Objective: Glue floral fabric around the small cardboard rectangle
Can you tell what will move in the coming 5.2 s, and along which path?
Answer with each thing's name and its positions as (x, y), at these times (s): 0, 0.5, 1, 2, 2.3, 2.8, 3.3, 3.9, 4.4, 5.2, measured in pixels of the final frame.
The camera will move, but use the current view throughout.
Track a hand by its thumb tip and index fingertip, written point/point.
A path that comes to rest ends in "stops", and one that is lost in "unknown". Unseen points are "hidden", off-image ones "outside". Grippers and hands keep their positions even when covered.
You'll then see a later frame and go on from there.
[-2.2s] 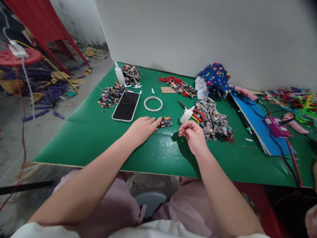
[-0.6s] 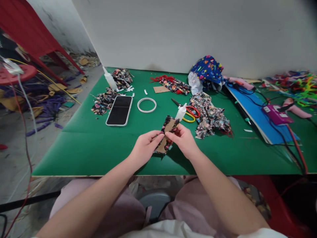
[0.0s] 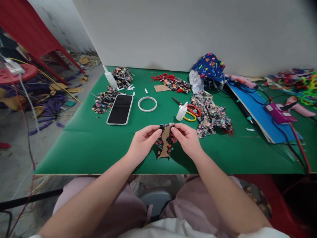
floral fabric-wrapped cardboard rectangle: (165, 141) (163, 147) (162, 151) (163, 143) (165, 139) (159, 129) (162, 126) (167, 123) (164, 125) (162, 121)
left hand: (162, 130)/(163, 130) (161, 132)/(161, 129) (161, 134)/(162, 133) (156, 125)/(158, 118) (165, 136)/(166, 125) (159, 128)/(157, 117) (157, 126)/(162, 125) (161, 137)/(161, 133) (159, 140)/(163, 135) (162, 143)/(162, 136)
right hand: (172, 129)/(170, 130) (169, 134)/(166, 129) (168, 136)/(166, 134) (172, 130)/(171, 129) (174, 127)/(174, 126) (170, 130)/(171, 118) (165, 134)/(165, 129) (172, 129)/(169, 124) (171, 131)/(166, 123) (169, 142)/(169, 124)

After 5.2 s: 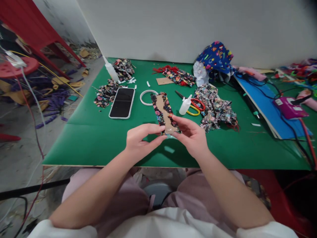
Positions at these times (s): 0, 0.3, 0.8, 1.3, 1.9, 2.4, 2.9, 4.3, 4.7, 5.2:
floral fabric-wrapped cardboard rectangle: (165, 114) (170, 108) (170, 109) (166, 109) (168, 110) (168, 110) (165, 113) (165, 114) (163, 115) (162, 114)
left hand: (164, 136)/(165, 130) (163, 134)/(166, 130) (170, 136)/(160, 121) (166, 130)/(156, 118) (169, 134)/(158, 113) (161, 126)/(158, 111) (167, 132)/(151, 105) (167, 131)/(154, 105) (170, 133)/(150, 106) (168, 133)/(145, 104)
right hand: (172, 135)/(172, 117) (173, 131)/(179, 110) (173, 128)/(178, 111) (169, 132)/(175, 112) (172, 127)/(176, 113) (172, 127)/(176, 113) (168, 130)/(173, 115) (171, 132)/(175, 111) stops

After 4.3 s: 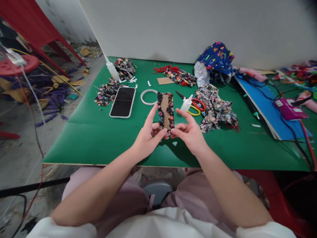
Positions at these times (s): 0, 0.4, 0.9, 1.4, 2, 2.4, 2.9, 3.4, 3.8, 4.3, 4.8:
floral fabric-wrapped cardboard rectangle: (166, 114) (164, 115) (162, 114) (167, 111) (172, 109) (174, 113) (173, 115) (172, 114) (157, 141) (155, 138) (154, 139)
left hand: (168, 130)/(155, 105) (171, 133)/(151, 105) (169, 133)/(146, 104) (172, 140)/(147, 103) (164, 130)/(147, 104) (165, 133)/(155, 109) (166, 134)/(159, 110) (165, 132)/(158, 107) (145, 141)/(155, 125) (139, 127)/(143, 122) (135, 148)/(143, 143)
right hand: (171, 131)/(176, 110) (169, 132)/(173, 114) (171, 132)/(175, 112) (174, 127)/(181, 111) (175, 128)/(183, 109) (169, 133)/(180, 109) (167, 135)/(177, 113) (167, 137)/(178, 112) (203, 111)/(201, 112) (200, 105)/(198, 109) (197, 108)/(197, 103)

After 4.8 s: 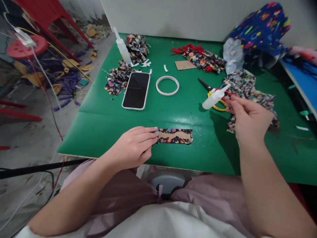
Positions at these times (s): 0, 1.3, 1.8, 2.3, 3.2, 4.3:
floral fabric-wrapped cardboard rectangle: (173, 136) (173, 136) (173, 135) (180, 135) stops
small white glue bottle: (214, 99) (221, 98) (231, 107) (208, 120) (207, 130) (206, 135)
left hand: (151, 145)/(160, 141) (153, 151)/(159, 145) (160, 147)/(162, 139) (181, 145)/(183, 138) (178, 141)/(183, 136) (178, 141)/(185, 135)
right hand: (233, 102)/(231, 96) (212, 103)/(217, 91) (234, 103)/(223, 99) (200, 113)/(203, 121) (195, 125)/(203, 130) (193, 132)/(202, 136)

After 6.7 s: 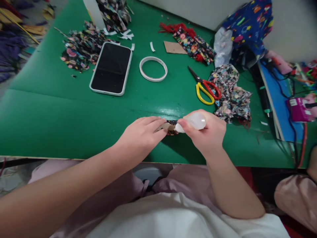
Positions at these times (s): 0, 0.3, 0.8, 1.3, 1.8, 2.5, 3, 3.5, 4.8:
small white glue bottle: (192, 122) (192, 121) (191, 122) (209, 112) (199, 110) (202, 115) (194, 115) (194, 115) (199, 111)
right hand: (177, 119)/(186, 124) (177, 118)/(186, 124) (177, 119)/(186, 124) (211, 104)/(203, 109) (214, 92)/(195, 91) (198, 106)/(193, 107) (191, 107)/(189, 111) (193, 106)/(188, 112) (211, 92)/(193, 109)

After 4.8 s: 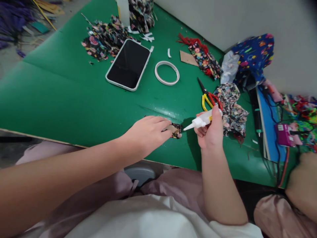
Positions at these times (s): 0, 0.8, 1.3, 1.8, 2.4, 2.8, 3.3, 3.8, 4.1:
small white glue bottle: (204, 120) (199, 119) (200, 117) (201, 119) (201, 124) (199, 129) stops
right hand: (218, 105)/(199, 117) (205, 108)/(194, 118) (209, 106)/(196, 114) (207, 108)/(196, 117) (204, 115)/(196, 120) (193, 125)/(191, 129) (190, 126)/(192, 129) (195, 125)/(195, 128) (191, 127)/(193, 129)

